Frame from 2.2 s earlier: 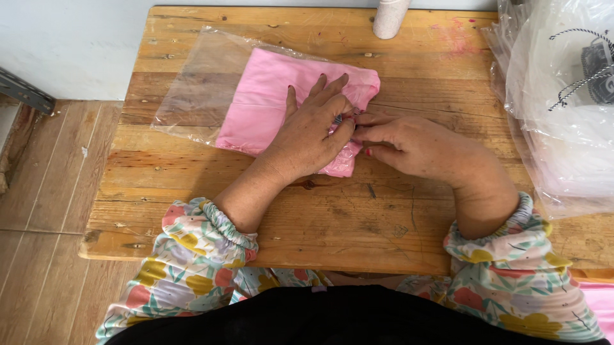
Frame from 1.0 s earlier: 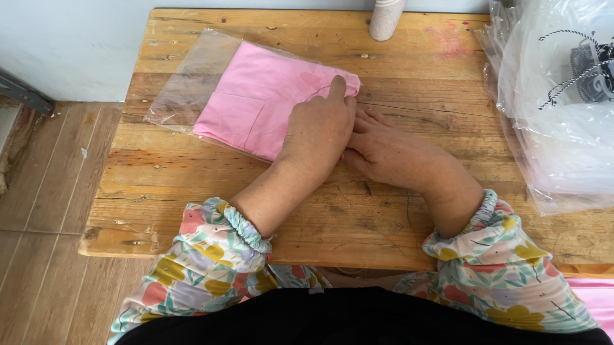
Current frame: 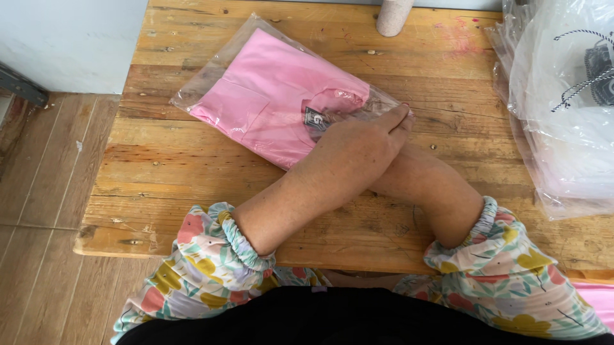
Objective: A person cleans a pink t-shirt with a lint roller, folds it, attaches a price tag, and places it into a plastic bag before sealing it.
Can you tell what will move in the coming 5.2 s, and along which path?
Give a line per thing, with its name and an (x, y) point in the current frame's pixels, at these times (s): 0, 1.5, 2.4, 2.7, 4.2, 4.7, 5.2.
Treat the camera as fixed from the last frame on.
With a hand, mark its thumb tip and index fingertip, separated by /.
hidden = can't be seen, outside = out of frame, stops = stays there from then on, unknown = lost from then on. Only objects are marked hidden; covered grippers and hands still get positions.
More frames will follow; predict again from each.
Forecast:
folded pink t-shirt: (278, 103) (294, 117) (283, 105) (282, 108) (286, 110) stops
clear plastic bag: (286, 105) (324, 115) (307, 105) (306, 109) (310, 110) stops
left hand: (381, 143)/(406, 128) (242, 81)/(232, 55) (330, 107)/(317, 66) (331, 118)/(315, 78) (345, 134)/(331, 88) (350, 132)/(335, 85) (274, 78)/(249, 46)
right hand: (349, 168)/(327, 144) (370, 182)/(336, 142) (403, 130)/(398, 131) (408, 125)/(400, 124) (401, 152)/(414, 162) (406, 116)/(411, 93) (408, 116)/(392, 105)

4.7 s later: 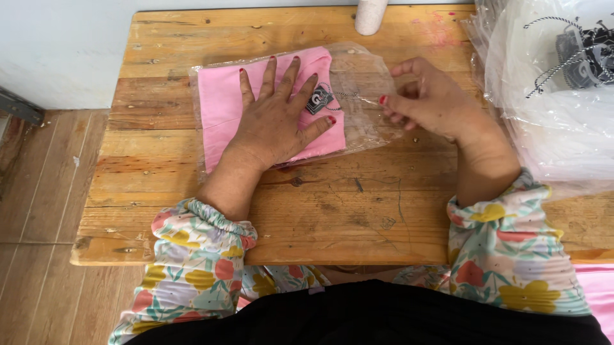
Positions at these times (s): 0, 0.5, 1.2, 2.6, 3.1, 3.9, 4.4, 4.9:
folded pink t-shirt: (271, 109) (275, 109) (271, 111) (274, 114) (274, 116) (283, 111) (281, 113) (299, 62)
clear plastic bag: (294, 107) (296, 107) (290, 109) (297, 114) (293, 115) (300, 109) (300, 111) (311, 44)
left hand: (333, 126)/(316, 81) (255, 78)/(231, 49) (311, 112)/(294, 75) (349, 150)/(345, 103) (348, 136)/(336, 84) (313, 97)/(296, 58) (346, 72)/(335, 52) outside
right hand: (387, 107)/(391, 85) (388, 107)/(372, 97) (356, 83)/(363, 77) (395, 155)/(385, 84) (346, 88)/(349, 47) (343, 99)/(352, 66) (363, 83)/(367, 60) (418, 60)/(403, 29)

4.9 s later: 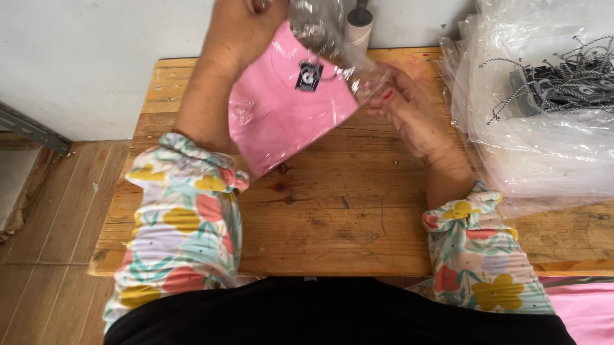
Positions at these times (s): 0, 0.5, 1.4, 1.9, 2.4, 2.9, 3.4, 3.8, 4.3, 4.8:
folded pink t-shirt: (288, 101) (315, 61) (320, 147) (315, 149) (315, 144) (316, 144) (314, 146) (317, 150) (318, 147) (318, 127)
clear plastic bag: (297, 86) (315, 57) (318, 148) (314, 169) (315, 166) (315, 162) (310, 169) (318, 175) (318, 154) (316, 128)
thin adhesive backing strip: hidden hidden (268, 168) (268, 168) (268, 168) (268, 168) (359, 119) (410, 92) (404, 95) (404, 95)
left hand: (289, 7)/(281, 12) (272, 30)/(269, 44) (264, 191)/(266, 189) (265, 206)/(268, 208) (292, 214)/(286, 204) (282, 200)/(293, 189) (279, 203)/(292, 190) (273, 276)/(284, 211) (269, 191)/(273, 195) (268, 152)/(269, 154)
right hand: (385, 97)/(375, 72) (412, 36)/(397, 40) (383, 174)/(369, 182) (373, 177)/(361, 193) (333, 205)/(333, 209) (316, 204)/(320, 207) (327, 221)/(314, 224) (419, 107)/(414, 104) (377, 215)/(357, 138) (380, 153)/(377, 153)

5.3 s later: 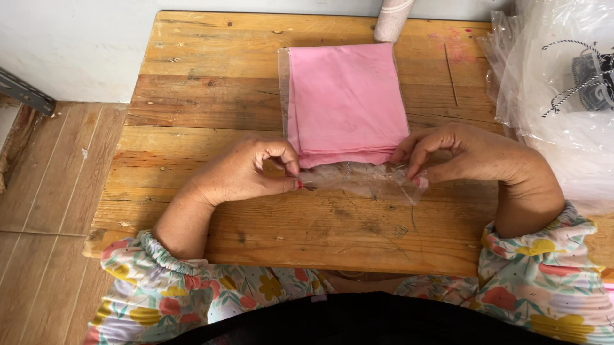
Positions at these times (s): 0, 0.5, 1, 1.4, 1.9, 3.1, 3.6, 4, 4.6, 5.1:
clear plastic bag: (345, 117) (348, 119) (344, 123) (345, 123) (344, 122) (344, 118) (347, 122) (349, 116) (346, 103) (344, 102)
left hand: (297, 189)/(294, 182) (306, 178)/(305, 160) (318, 197)/(316, 170) (312, 177)/(311, 172) (312, 176)/(314, 171) (313, 183)/(316, 179) (296, 216)/(310, 183) (299, 183)/(305, 182) (290, 138)/(296, 130) (288, 127)/(293, 125)
right hand: (419, 190)/(411, 186) (407, 157)/(397, 140) (367, 165)/(349, 156) (347, 173)/(344, 152) (359, 171)/(351, 161) (349, 161)/(348, 148) (398, 167)/(393, 170) (397, 171)/(397, 178) (410, 136)/(406, 144) (404, 120)/(400, 126)

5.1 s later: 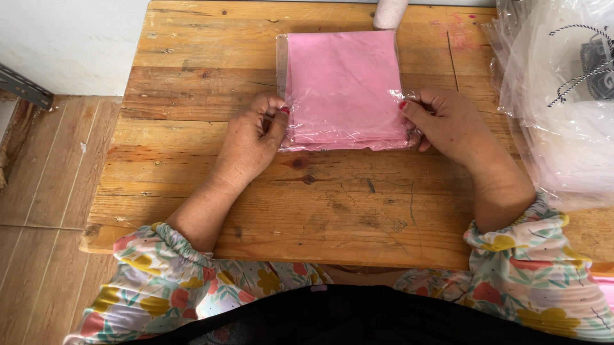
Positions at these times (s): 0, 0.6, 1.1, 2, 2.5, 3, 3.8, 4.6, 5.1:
folded pink t-shirt: (344, 90) (346, 89) (345, 87) (384, 59) (358, 129) (355, 128) (353, 128) (348, 129) (24, 250)
clear plastic bag: (342, 92) (344, 91) (343, 88) (384, 56) (356, 129) (354, 128) (352, 128) (346, 129) (24, 255)
left hand: (285, 118)/(290, 116) (288, 122)/(296, 108) (300, 166)/(290, 137) (251, 12)/outside (300, 75)/(294, 43) (348, 112)/(338, 81) (348, 115)/(337, 82) (293, 82)/(298, 56) outside
right hand: (405, 111)/(400, 116) (401, 119)/(411, 101) (393, 150)/(395, 112) (499, 32)/(502, 22) (419, 86)/(421, 62) (361, 109)/(366, 78) (358, 110)/(366, 73) (403, 172)/(414, 174) (185, 276)/(158, 258)

